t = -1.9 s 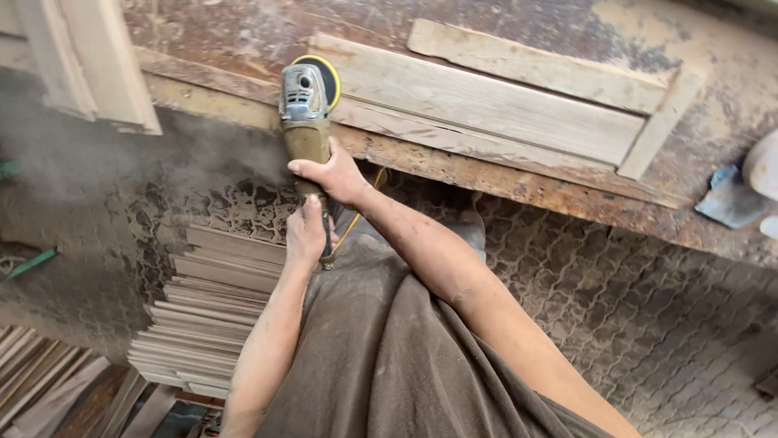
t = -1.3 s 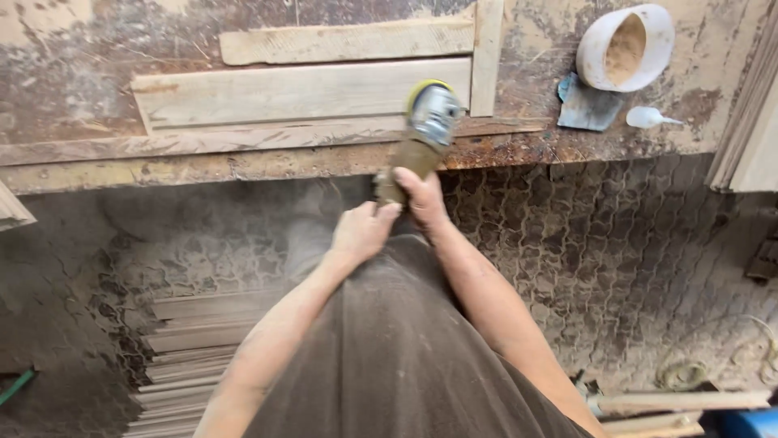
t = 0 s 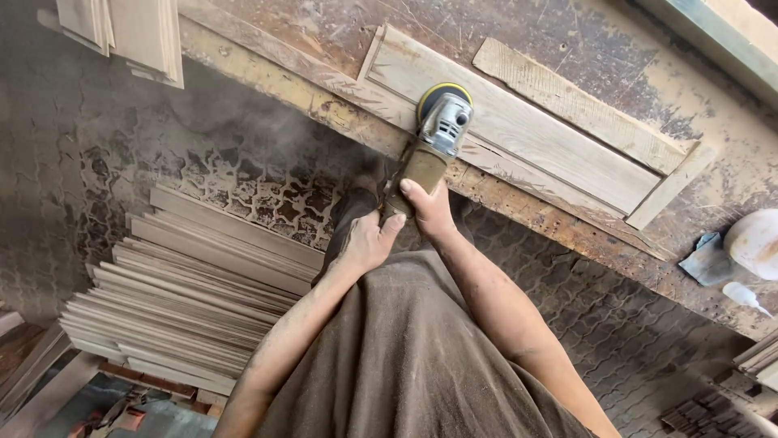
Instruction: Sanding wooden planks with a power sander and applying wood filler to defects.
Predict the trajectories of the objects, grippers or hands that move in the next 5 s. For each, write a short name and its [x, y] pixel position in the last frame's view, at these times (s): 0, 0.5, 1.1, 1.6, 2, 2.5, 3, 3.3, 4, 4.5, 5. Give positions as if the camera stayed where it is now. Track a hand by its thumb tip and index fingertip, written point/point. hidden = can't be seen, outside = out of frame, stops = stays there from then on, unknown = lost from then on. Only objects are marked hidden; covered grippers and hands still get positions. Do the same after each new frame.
angle grinder sander with yellow disc: [425, 164] [384, 144] [535, 224] [365, 113] [389, 139] [407, 133] [581, 201] [504, 170] [414, 156] [575, 244] [579, 276]
pale wooden plank: [511, 125] [511, 125] [511, 125] [511, 125] [511, 125] [511, 125] [511, 125] [511, 125] [511, 125] [511, 125] [463, 37]
left hand: [396, 217]/[383, 225] [369, 201]/[367, 223] [493, 252]/[460, 249] [353, 172]/[353, 193] [357, 195]/[357, 210] [387, 185]/[378, 204] [536, 232]/[496, 231] [469, 215]/[437, 221] [386, 205]/[376, 219] [503, 175]/[490, 145] [441, 1]/outside
right hand: [401, 182]/[399, 174] [372, 170]/[385, 146] [516, 228]/[505, 215] [348, 139]/[358, 119] [358, 160]/[364, 143] [389, 154]/[396, 134] [562, 208]/[548, 198] [484, 184]/[473, 177] [395, 177]/[399, 159] [554, 249]/[553, 230] [558, 277]/[572, 256]

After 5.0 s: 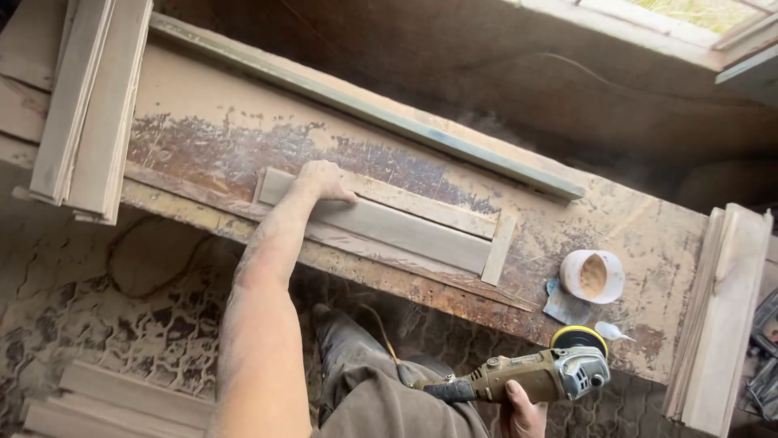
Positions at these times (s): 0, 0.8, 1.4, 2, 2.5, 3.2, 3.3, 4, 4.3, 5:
angle grinder sander with yellow disc: [529, 377] [395, 283] [374, 287] [377, 300] [313, 327] [366, 330] [367, 333] [356, 354] [333, 374] [262, 389]
pale wooden plank: [374, 221] [202, 220] [66, 129] stops
pale wooden plank with cracked edge: [727, 319] [727, 319] [727, 319] [727, 319] [727, 319] outside outside [710, 340] [469, 269] [367, 273]
left hand: [357, 204]/[336, 180] [185, 246]/[183, 269] [241, 204]/[236, 203] [362, 312]/[378, 307] [318, 333]/[319, 323] [366, 341]/[362, 334] [366, 344]/[362, 337] [356, 364]/[355, 355] [337, 387]/[335, 378] [272, 390]/[270, 379]
right hand: [512, 383]/[518, 361] [384, 287]/[381, 277] [368, 295]/[368, 284] [385, 335]/[390, 336] [637, 393]/[669, 403] [662, 411]/[736, 423] [663, 414]/[737, 424] [663, 428]/[730, 426] [526, 366]/[550, 327] [433, 310]/[434, 272]

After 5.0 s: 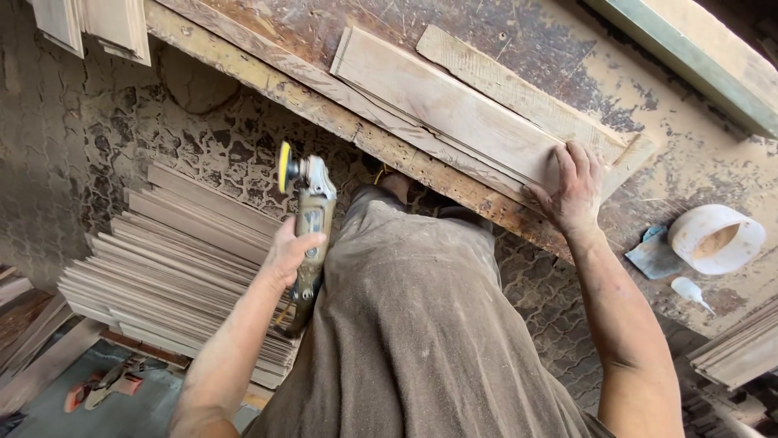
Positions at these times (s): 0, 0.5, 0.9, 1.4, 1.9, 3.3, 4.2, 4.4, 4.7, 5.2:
angle grinder sander with yellow disc: [312, 229] [247, 32] [266, 39] [286, 46] stops
small white glue bottle: [688, 290] [688, 290] [688, 290] [707, 305] [674, 277] [300, 105] [317, 84] [323, 79] [326, 78] [310, 66]
left hand: [325, 236]/[319, 215] [256, 52]/[242, 24] unknown
right hand: [529, 190]/[559, 146] [459, 192]/[468, 189] [621, 279]/[617, 280] [702, 299]/[710, 304] [728, 296]/[737, 286] [365, 98]/[367, 70] [377, 142]/[389, 90] [416, 153]/[429, 100] stops

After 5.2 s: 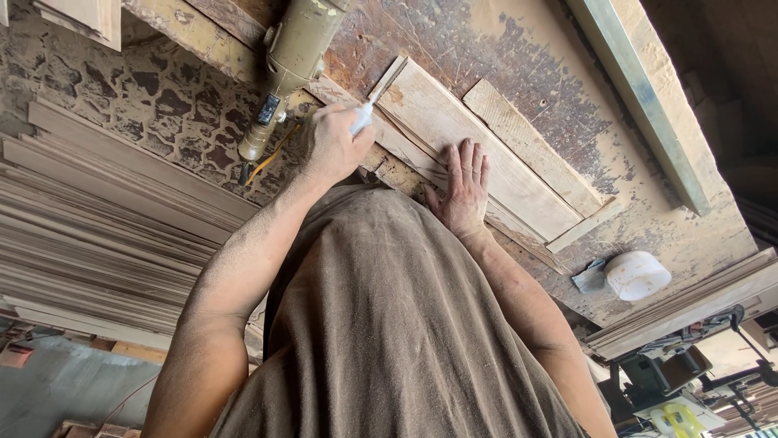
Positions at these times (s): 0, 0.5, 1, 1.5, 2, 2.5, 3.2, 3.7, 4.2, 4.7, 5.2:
angle grinder sander with yellow disc: [300, 43] [300, 43] [300, 43] [300, 43] [300, 43] [300, 43] [391, 56] [408, 79] [545, 167] [702, 268] hidden
small white glue bottle: [361, 118] [357, 117] [381, 138] [430, 174] [593, 304] [630, 321] [645, 325] [645, 325] [645, 325] [663, 361] [625, 346]
left hand: [366, 126]/[361, 124] [361, 124]/[360, 122] [381, 146]/[373, 160] [422, 180]/[409, 177] [549, 297]/[546, 282] [524, 280]/[504, 269] [388, 176]/[377, 158] [392, 176]/[373, 155] [487, 249]/[489, 237] [650, 364]/[662, 353] [618, 343]/[622, 329]
right hand: [425, 189]/[453, 144] [424, 188]/[453, 144] [426, 186]/[455, 142] [443, 213]/[457, 188] [573, 298]/[584, 284] [618, 307]/[629, 318] [512, 303]/[512, 296] [495, 287]/[497, 277] [618, 322]/[614, 323] [653, 353]/[662, 352] [676, 309]/[675, 304]

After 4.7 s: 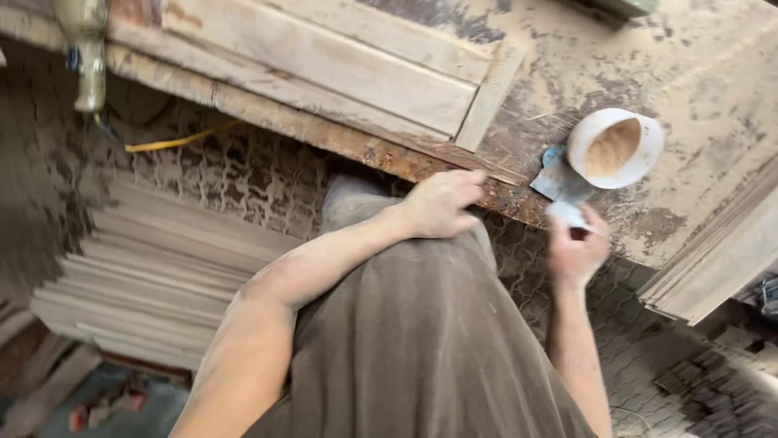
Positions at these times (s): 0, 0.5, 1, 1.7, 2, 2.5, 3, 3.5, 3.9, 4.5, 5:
small white glue bottle: [566, 217] [354, 196] [305, 204] [184, 227] [179, 208] [151, 143] [160, 131] [158, 131] [166, 133] [350, 203] [601, 205]
left hand: [473, 217]/[479, 193] [372, 201]/[356, 178] [334, 206]/[319, 188] [225, 227]/[217, 217] [224, 209]/[215, 201] [190, 147]/[186, 151] [200, 137]/[195, 144] [198, 135]/[195, 146] [208, 138]/[205, 147] [359, 212]/[358, 199] [330, 215]/[324, 208]
right hand: [556, 212]/[580, 206] [517, 129]/[518, 124] [582, 113]/[592, 117] [216, 130]/[191, 120] [223, 181]/[194, 132] [242, 175]/[203, 129] [324, 174]/[312, 126] [323, 171]/[310, 125] [323, 170]/[311, 123] [374, 210]/[388, 190] [598, 191]/[619, 193]

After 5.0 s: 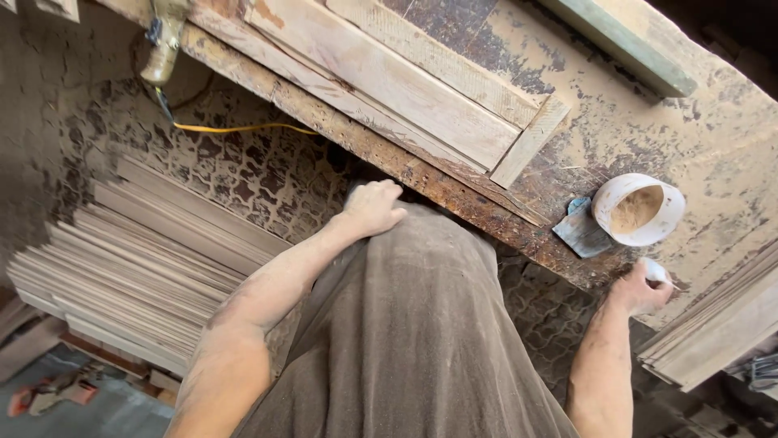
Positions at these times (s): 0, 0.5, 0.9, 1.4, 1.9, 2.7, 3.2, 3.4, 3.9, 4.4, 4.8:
angle grinder sander with yellow disc: [170, 15] outside outside outside [239, 68] [90, 3] outside [255, 36] [446, 124] [209, 19] outside
small white glue bottle: [654, 271] [586, 236] stops
left hand: [402, 210]/[393, 202] [184, 53]/[145, 22] [145, 57]/[148, 34] [156, 159]/[163, 138] [257, 153]/[259, 165] [216, 124]/[223, 126] [208, 108]/[218, 126] [257, 116]/[261, 132] [369, 150]/[361, 148] [272, 118]/[271, 119] [197, 90]/[204, 111]
right hand: [643, 259]/[662, 266] [509, 285]/[516, 288] [270, 134]/[289, 120] [135, 89]/[158, 96] [250, 104]/[273, 90] [199, 71]/[220, 58] [200, 57]/[223, 44] [262, 71]/[286, 59] [400, 116]/[409, 108] [285, 72]/[294, 69] [174, 28]/[196, 18]

